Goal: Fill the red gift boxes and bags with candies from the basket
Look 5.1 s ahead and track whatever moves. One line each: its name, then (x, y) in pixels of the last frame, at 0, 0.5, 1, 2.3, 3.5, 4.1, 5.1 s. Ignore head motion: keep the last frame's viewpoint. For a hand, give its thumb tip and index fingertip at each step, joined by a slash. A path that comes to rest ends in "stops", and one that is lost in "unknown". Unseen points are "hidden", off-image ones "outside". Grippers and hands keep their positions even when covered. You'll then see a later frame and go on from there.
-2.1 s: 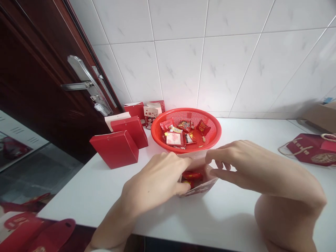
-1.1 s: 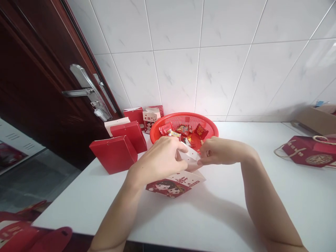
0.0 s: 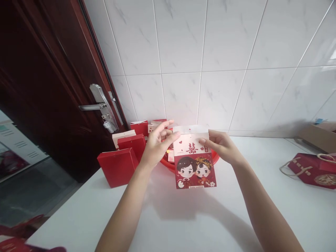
left hand: (181, 132)/(176, 122) (186, 138)/(178, 143) (183, 137)/(182, 133) (185, 134)/(170, 149) (185, 133)/(175, 145) (185, 131)/(174, 146) (188, 134)/(182, 145)
right hand: (199, 140)/(200, 146) (203, 137)/(199, 139) (206, 137)/(201, 133) (202, 138)/(203, 138) (209, 137)/(206, 141) (209, 140)/(207, 142) (208, 138)/(204, 144)

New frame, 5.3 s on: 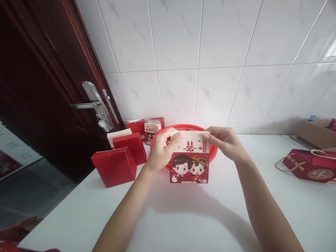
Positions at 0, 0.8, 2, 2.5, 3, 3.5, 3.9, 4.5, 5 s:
cartoon couple gift box: (190, 158) (192, 159) (287, 160) stops
red gift bag with oval window: (113, 167) (113, 167) (113, 167) (113, 167) (120, 169) (176, 211) (194, 238) (187, 202) (180, 188)
left hand: (184, 133)/(179, 144) (187, 135)/(183, 145) (176, 137)/(177, 138) (128, 126)/(129, 126) (126, 157)/(129, 149) (156, 196)/(169, 209) (179, 195)/(181, 214) (174, 171)/(184, 183) (175, 175)/(179, 179)
right hand: (201, 136)/(202, 144) (202, 140)/(207, 146) (294, 153)/(307, 164) unknown

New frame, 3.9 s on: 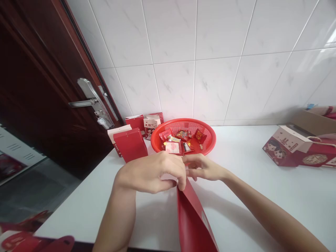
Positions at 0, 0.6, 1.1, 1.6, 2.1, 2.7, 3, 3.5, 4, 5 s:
red gift bag with oval window: (194, 218) (187, 188) (181, 177) (183, 185) (181, 183) stops
pale pink and red snack packet: (173, 148) (173, 148) (173, 148) (173, 148) (173, 148) (177, 148) (185, 143) (193, 155) stops
left hand: (179, 182)/(181, 198) (173, 160)/(184, 171) (175, 165)/(179, 169) (174, 180)/(178, 176) (183, 159)/(193, 161) (177, 152)/(179, 142) (184, 133)/(185, 128) (174, 160)/(177, 151) (184, 143)/(185, 144) (189, 144)/(184, 147)
right hand: (182, 175)/(176, 169) (193, 152)/(196, 156) (192, 159)/(198, 162) (195, 128)/(198, 131) (195, 136)/(196, 137) (193, 139)/(194, 139) (192, 138)/(193, 139) (192, 139)/(193, 140) (191, 139)/(191, 139) (201, 133)/(198, 129)

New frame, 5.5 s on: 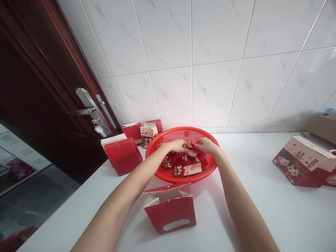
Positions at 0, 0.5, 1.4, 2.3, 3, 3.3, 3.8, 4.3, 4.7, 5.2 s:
silver and yellow candy packets: hidden (189, 152) (190, 139) (191, 141) (191, 141) (191, 140) (193, 133) (184, 125) (174, 129) (173, 130)
left hand: (187, 154)/(188, 151) (188, 157)/(189, 151) (183, 139)/(187, 139) (187, 137)/(188, 137) (188, 137)/(189, 138) (188, 135)/(188, 136) (191, 134)/(190, 131) (187, 129)/(188, 128) (184, 134)/(185, 134) (184, 136)/(183, 136)
right hand: (196, 146)/(195, 145) (193, 143)/(193, 143) (193, 145)/(195, 142) (191, 146)/(189, 143) (189, 144)/(191, 144) (189, 144)/(189, 143) (191, 137)/(190, 133) (187, 131)/(189, 129) (183, 139)/(187, 134) (184, 138)/(186, 135)

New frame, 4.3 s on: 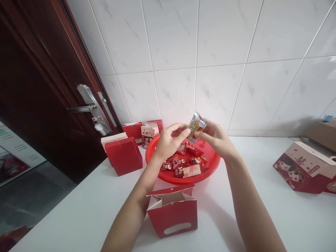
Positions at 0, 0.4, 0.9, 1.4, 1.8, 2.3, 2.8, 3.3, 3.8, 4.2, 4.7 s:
silver and yellow candy packets: (196, 126) (193, 131) (192, 131) (193, 132) (192, 132) (192, 134) (193, 134) (194, 135) (199, 144) (193, 148) (192, 144)
left hand: (191, 130)/(192, 129) (188, 136)/(189, 135) (189, 137)/(187, 137) (191, 137)/(190, 139) (190, 138)/(189, 139) (190, 140)/(192, 140) (192, 140)/(192, 141) (192, 141)/(193, 140) (199, 144)/(199, 144) (192, 137)/(192, 145) (185, 129)/(184, 146)
right hand: (192, 133)/(193, 130) (188, 140)/(192, 136) (189, 140)/(190, 136) (190, 139)/(192, 139) (190, 139)/(191, 139) (191, 143)/(193, 140) (190, 144)/(191, 140) (190, 145)/(191, 140) (197, 148)/(195, 136) (191, 155)/(189, 140) (192, 151)/(190, 138)

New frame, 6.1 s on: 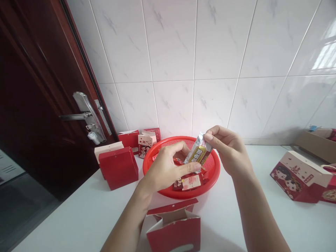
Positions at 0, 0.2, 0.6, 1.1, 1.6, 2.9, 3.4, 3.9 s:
silver and yellow candy packets: (198, 153) (198, 153) (198, 154) (197, 155) (197, 155) (204, 145) (198, 152) (201, 152)
left hand: (203, 165)/(193, 161) (203, 165)/(193, 161) (203, 167)/(194, 163) (203, 168)/(193, 165) (204, 169)/(193, 165) (189, 172)/(188, 156) unknown
right hand: (204, 134)/(207, 142) (203, 135)/(206, 143) (201, 137)/(205, 145) (199, 138)/(204, 147) (199, 138)/(204, 146) (206, 132)/(209, 139) (193, 143)/(199, 148) (194, 143)/(197, 148)

